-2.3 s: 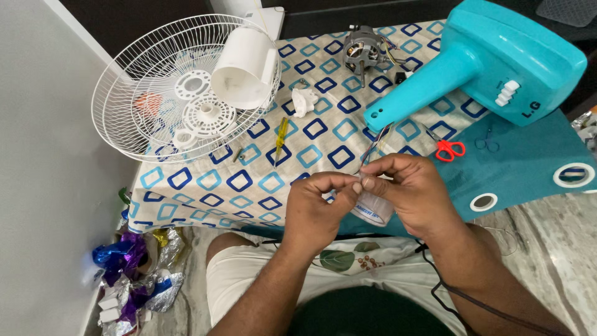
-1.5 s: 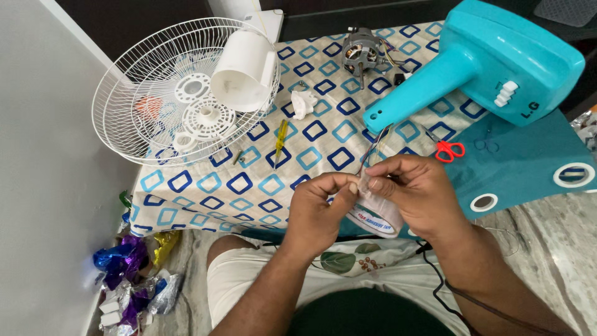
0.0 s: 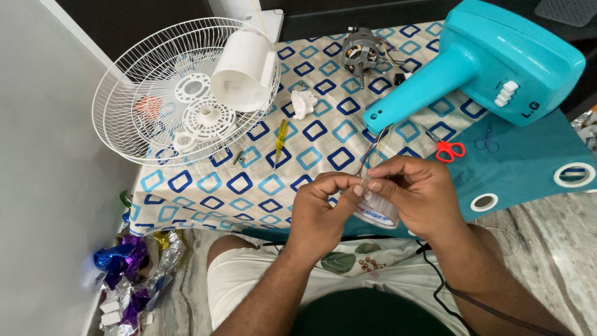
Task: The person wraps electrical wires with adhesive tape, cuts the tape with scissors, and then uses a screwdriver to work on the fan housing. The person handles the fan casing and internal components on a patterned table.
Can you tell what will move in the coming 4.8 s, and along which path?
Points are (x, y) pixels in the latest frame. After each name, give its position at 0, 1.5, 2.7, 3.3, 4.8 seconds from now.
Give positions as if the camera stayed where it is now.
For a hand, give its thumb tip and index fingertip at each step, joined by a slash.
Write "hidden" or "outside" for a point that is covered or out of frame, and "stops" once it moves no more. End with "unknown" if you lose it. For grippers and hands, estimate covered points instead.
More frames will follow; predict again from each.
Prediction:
left hand: (360, 189)/(363, 186) (359, 195)/(361, 188) (354, 195)/(354, 195) (355, 188)/(358, 180) (359, 194)/(361, 184)
right hand: (373, 184)/(371, 175) (372, 185)/(369, 174) (364, 197)/(365, 186) (369, 186)/(366, 171) (371, 190)/(375, 174)

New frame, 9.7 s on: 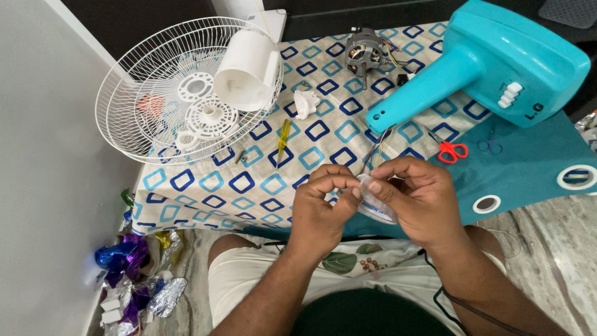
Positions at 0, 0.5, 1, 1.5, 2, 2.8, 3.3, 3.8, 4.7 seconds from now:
clear adhesive tape roll: (375, 202) (376, 202) (376, 200) (375, 197) (375, 198) (374, 204) (361, 205) (348, 196) (348, 199)
left hand: (359, 192)/(362, 189) (359, 192)/(361, 186) (360, 191)/(361, 184) (356, 193)/(356, 188) (358, 195)/(358, 192) (358, 194)/(363, 191) (362, 192)/(365, 183) (359, 191)/(354, 175) (361, 196)/(359, 186)
right hand: (373, 186)/(376, 175) (377, 183)/(379, 174) (377, 183)/(380, 173) (374, 187)/(377, 176) (374, 187)/(377, 176) (372, 187)/(375, 177) (373, 179)/(374, 176) (370, 184)/(363, 177) (370, 190)/(370, 187)

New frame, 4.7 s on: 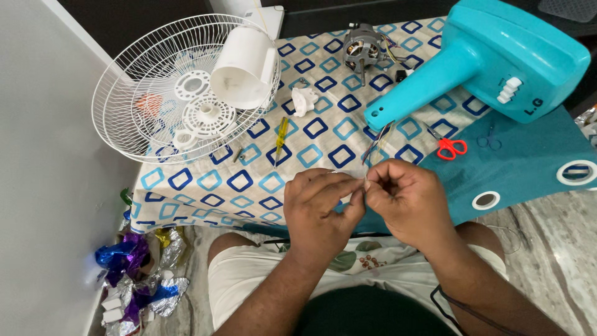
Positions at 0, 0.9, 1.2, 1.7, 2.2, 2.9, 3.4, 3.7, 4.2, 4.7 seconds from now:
clear adhesive tape roll: (347, 196) (341, 194) (338, 192) (340, 196) (345, 198) (347, 199) (361, 206) (365, 192) (373, 199) (371, 202)
left hand: (360, 193)/(358, 183) (357, 186)/(349, 179) (357, 186)/(343, 179) (359, 192)/(349, 184) (362, 198)/(356, 186) (361, 199)/(355, 187) (358, 188)/(360, 179) (356, 190)/(358, 183) (357, 191)/(356, 181) (356, 191)/(361, 184)
right hand: (369, 187)/(369, 184) (369, 184)/(359, 174) (367, 187)/(356, 178) (370, 186)/(362, 181) (371, 192)/(367, 188) (373, 183)/(371, 182) (371, 178)/(366, 172) (369, 182)/(370, 173) (369, 180)/(365, 171) (365, 184)/(363, 177)

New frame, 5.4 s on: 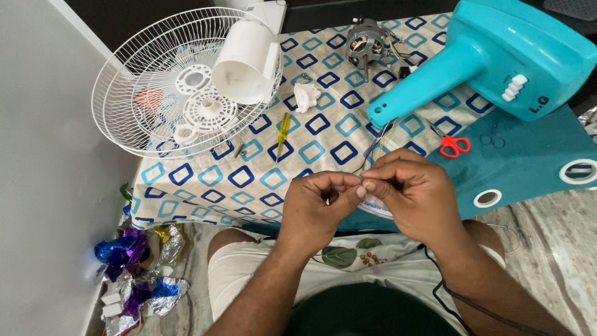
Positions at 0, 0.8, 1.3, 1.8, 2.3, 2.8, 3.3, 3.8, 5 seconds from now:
left hand: (363, 192)/(363, 186) (357, 188)/(355, 185) (353, 185)/(328, 174) (359, 189)/(336, 157) (364, 192)/(334, 154) (357, 189)/(325, 161) (352, 193)/(328, 156) (357, 191)/(329, 160) (356, 187)/(325, 155)

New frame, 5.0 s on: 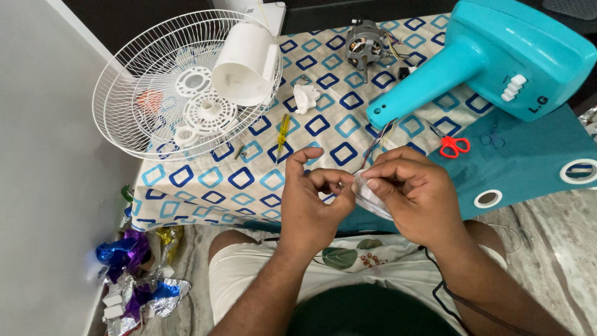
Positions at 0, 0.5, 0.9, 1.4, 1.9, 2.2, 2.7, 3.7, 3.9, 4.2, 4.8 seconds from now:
clear adhesive tape roll: (372, 196) (370, 196) (367, 207) (366, 213) (369, 208) (372, 205) (374, 204) (355, 194) (338, 189) (332, 187) (335, 194)
left hand: (354, 188)/(323, 156) (350, 188)/(323, 164) (350, 188)/(326, 166) (359, 191)/(332, 158) (356, 193)/(332, 156) (354, 195)/(331, 158) (353, 197)/(332, 158) (348, 183)/(316, 160) (350, 180)/(314, 162) (350, 182)/(320, 160) (356, 186)/(327, 168)
right hand: (370, 184)/(364, 177) (366, 184)/(363, 180) (369, 184)/(363, 179) (373, 183)/(365, 179) (372, 184)/(366, 178) (372, 185)/(366, 179) (373, 184)/(367, 179) (362, 176)/(373, 159) (358, 183)/(362, 177) (363, 182)/(357, 174) (367, 181)/(375, 162)

